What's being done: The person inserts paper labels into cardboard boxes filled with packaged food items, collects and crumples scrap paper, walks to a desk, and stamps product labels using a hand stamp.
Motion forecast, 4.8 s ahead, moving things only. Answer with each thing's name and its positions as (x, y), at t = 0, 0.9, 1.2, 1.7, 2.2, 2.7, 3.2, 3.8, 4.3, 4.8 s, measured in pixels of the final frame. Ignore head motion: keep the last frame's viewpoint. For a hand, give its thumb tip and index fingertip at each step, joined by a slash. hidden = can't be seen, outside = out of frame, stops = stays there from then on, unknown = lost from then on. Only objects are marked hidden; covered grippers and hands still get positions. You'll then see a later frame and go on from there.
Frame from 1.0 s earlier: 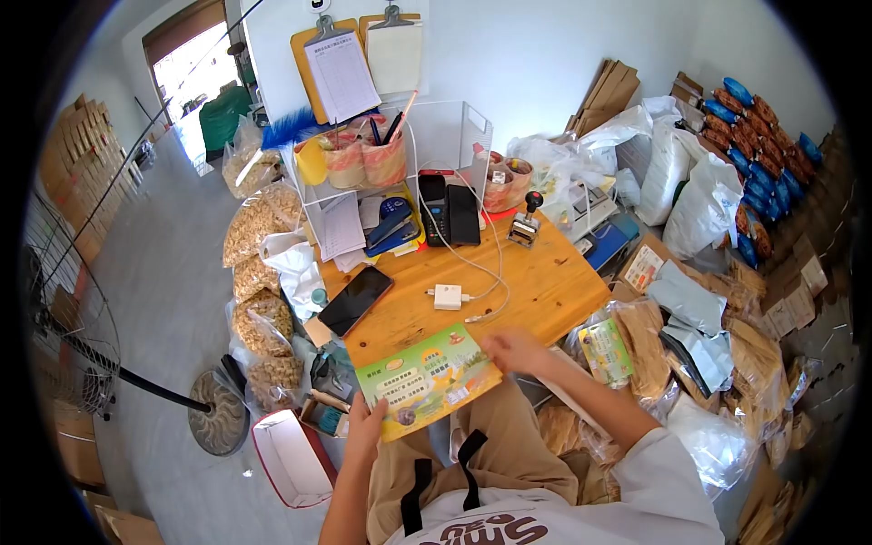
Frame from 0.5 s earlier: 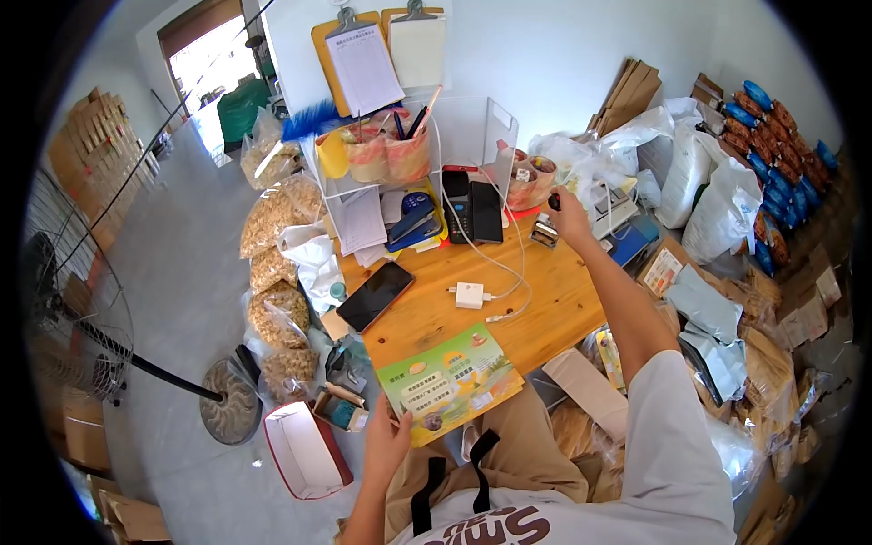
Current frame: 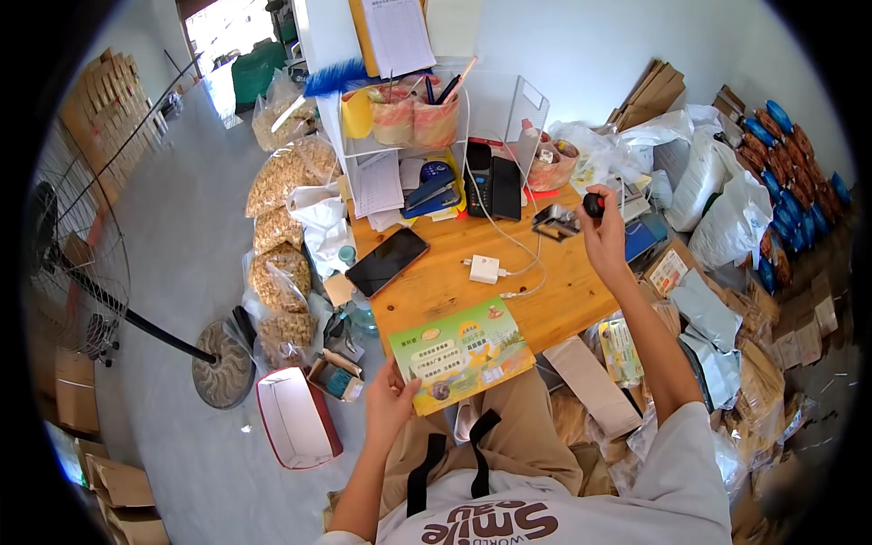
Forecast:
metal hand stamp with black knob: (565, 218) (448, 328) (431, 332) (426, 330) (465, 308) (503, 334) (437, 329) (436, 324) (521, 378) (534, 390)
green and yellow product label: (461, 356) (455, 356) (455, 356) (455, 356) (455, 356) (455, 365) (467, 432) (439, 445) stops
left hand: (417, 383)/(399, 356) (408, 397)/(398, 401) (419, 399)/(410, 409) (421, 397)/(416, 416) (425, 398)/(424, 417) (420, 408)/(423, 416) (426, 463)/(428, 465) (469, 508)/(477, 509) (487, 532)/(495, 535) (411, 396)/(407, 413)
right hand: (580, 208)/(588, 192) (456, 322)/(453, 298) (438, 330)/(434, 307) (418, 318)/(430, 316) (469, 271)/(475, 272) (507, 290)/(512, 292) (432, 299)/(442, 302) (435, 299)/(441, 300) (541, 341)/(543, 340) (550, 357)/(550, 355)

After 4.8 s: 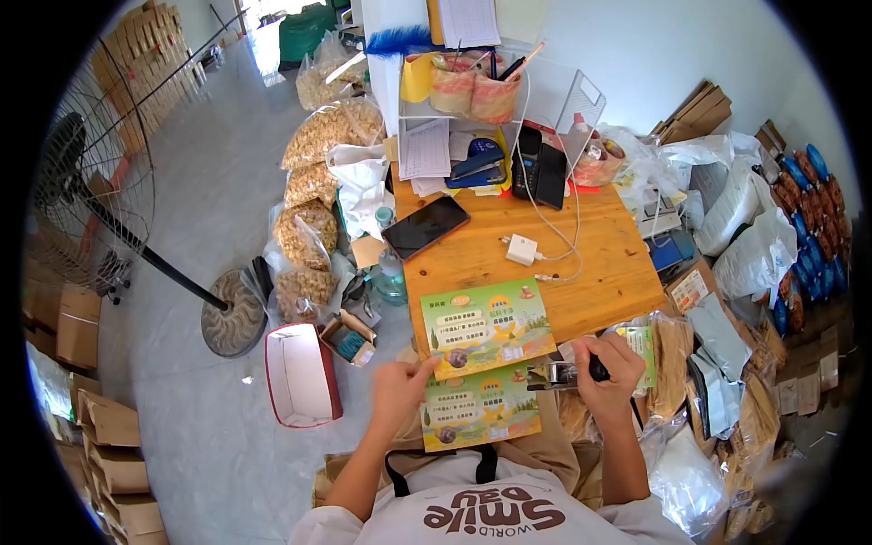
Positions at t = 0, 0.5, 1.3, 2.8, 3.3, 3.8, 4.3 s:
metal hand stamp with black knob: (563, 373) (558, 375) (546, 357) (525, 309) (476, 301) (455, 301) (529, 303)
green and yellow product label: (486, 327) (479, 332) (475, 365) (475, 420) (475, 420) hidden hidden
green and yellow product label: hidden hidden (475, 297) (449, 324) (483, 429) stops
left hand: (431, 365)/(423, 383) (434, 375)/(437, 383) (421, 407)/(426, 408) (410, 352)/(408, 354) (435, 436)/(429, 441) (423, 360)/(408, 371) (430, 351)/(417, 364)
right hand: (583, 342)/(584, 340) (572, 348)/(576, 344) (563, 325)/(565, 323) (543, 266)/(542, 264) (480, 268)/(481, 269) (450, 279)/(458, 280) (547, 264)/(550, 264)

